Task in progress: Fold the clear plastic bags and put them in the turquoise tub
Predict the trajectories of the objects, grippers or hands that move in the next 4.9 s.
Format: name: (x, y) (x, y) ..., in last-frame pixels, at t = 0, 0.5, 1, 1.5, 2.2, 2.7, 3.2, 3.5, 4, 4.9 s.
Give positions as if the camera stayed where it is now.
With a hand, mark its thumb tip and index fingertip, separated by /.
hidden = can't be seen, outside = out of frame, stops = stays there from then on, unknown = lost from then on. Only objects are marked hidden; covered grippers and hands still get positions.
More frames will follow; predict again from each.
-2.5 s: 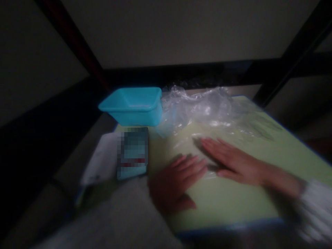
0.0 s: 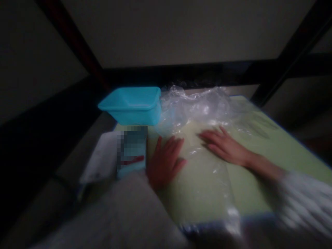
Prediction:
clear plastic bag: (202, 174) (203, 173) (207, 171) (202, 173) (200, 169) (203, 171) (204, 165) (206, 158) (202, 154) (200, 150)
left hand: (185, 160)/(185, 143) (186, 170)/(190, 151) (205, 226)/(214, 189) (184, 158)/(188, 160) (184, 159)/(187, 161) (189, 174)/(193, 169) (191, 177)/(199, 175) (186, 169)/(189, 171) (189, 170)/(195, 167) (189, 166)/(195, 168)
right hand: (210, 146)/(201, 137) (218, 138)/(209, 131) (218, 136)/(211, 127) (225, 223)/(219, 205) (224, 236)/(213, 223) (222, 205)/(217, 217) (227, 177)/(209, 172) (257, 187)/(214, 154) (225, 163)/(210, 162) (222, 155)/(211, 157)

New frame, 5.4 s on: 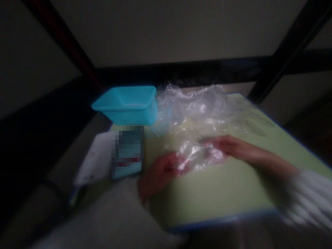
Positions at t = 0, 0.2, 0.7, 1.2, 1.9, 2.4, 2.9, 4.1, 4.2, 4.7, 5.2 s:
clear plastic bag: (197, 152) (198, 154) (197, 154) (197, 156) (198, 158) stops
left hand: (186, 173)/(188, 160) (186, 175)/(188, 160) (187, 174)/(186, 159) (186, 169)/(180, 151) (180, 171)/(176, 147) (181, 171)/(183, 154) (192, 188)/(192, 163) (195, 199)/(194, 161) stops
right hand: (212, 146)/(202, 146) (212, 147)/(201, 145) (212, 152)/(203, 142) (213, 155)/(203, 141) (214, 146)/(211, 132) (215, 148)/(213, 134) (216, 149)/(212, 135) (224, 163)/(213, 140) (224, 162)/(213, 139) (224, 166)/(210, 140) (224, 160)/(213, 139)

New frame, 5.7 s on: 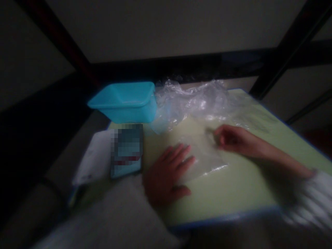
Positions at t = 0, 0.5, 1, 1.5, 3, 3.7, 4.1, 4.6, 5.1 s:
clear plastic bag: (200, 156) (199, 157) (199, 157) (199, 157) (195, 150) stops
right hand: (218, 149)/(216, 138) (213, 143)/(213, 137) (217, 171)/(199, 145) (219, 172)/(200, 142) (218, 170)/(211, 173) (217, 171)/(209, 171) (219, 173)/(213, 173) (223, 171)/(218, 182) (212, 160)/(200, 153)

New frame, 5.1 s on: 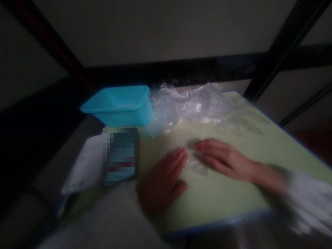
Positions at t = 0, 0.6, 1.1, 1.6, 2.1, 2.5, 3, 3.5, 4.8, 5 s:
clear plastic bag: (190, 154) (187, 158) (189, 154) (187, 153) (187, 153) (187, 152) (189, 146) (187, 145) (193, 159) (196, 160)
left hand: (188, 185)/(191, 157) (191, 187)/(186, 156) (185, 181)/(185, 155) (172, 164)/(169, 142) (166, 165)/(170, 146) (164, 165)/(169, 147) (169, 165)/(172, 154) (169, 164)/(173, 157) (165, 157)/(164, 144) (171, 167)/(178, 162)
right hand: (207, 164)/(195, 156) (194, 183)/(185, 152) (212, 137)/(206, 137) (208, 154)/(202, 153) (209, 181)/(199, 171) (208, 176)/(212, 177) unknown

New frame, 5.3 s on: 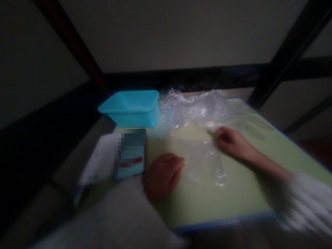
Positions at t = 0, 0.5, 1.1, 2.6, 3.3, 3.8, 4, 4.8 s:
clear plastic bag: (201, 162) (193, 161) (193, 164) (195, 165) (197, 165) (198, 164) (198, 162) (197, 166)
left hand: (181, 167)/(186, 166) (171, 156)/(176, 146) (174, 160)/(175, 148) (176, 163)/(175, 147) (191, 178)/(189, 151) (189, 178)/(189, 151) (189, 177)/(188, 148) (177, 166)/(183, 161)
right hand: (218, 142)/(216, 138) (226, 177)/(228, 173) (217, 174)/(219, 176) (217, 179)/(203, 141) (213, 183)/(199, 144) (218, 188)/(198, 144) (209, 159)/(198, 137) (209, 149)/(202, 139)

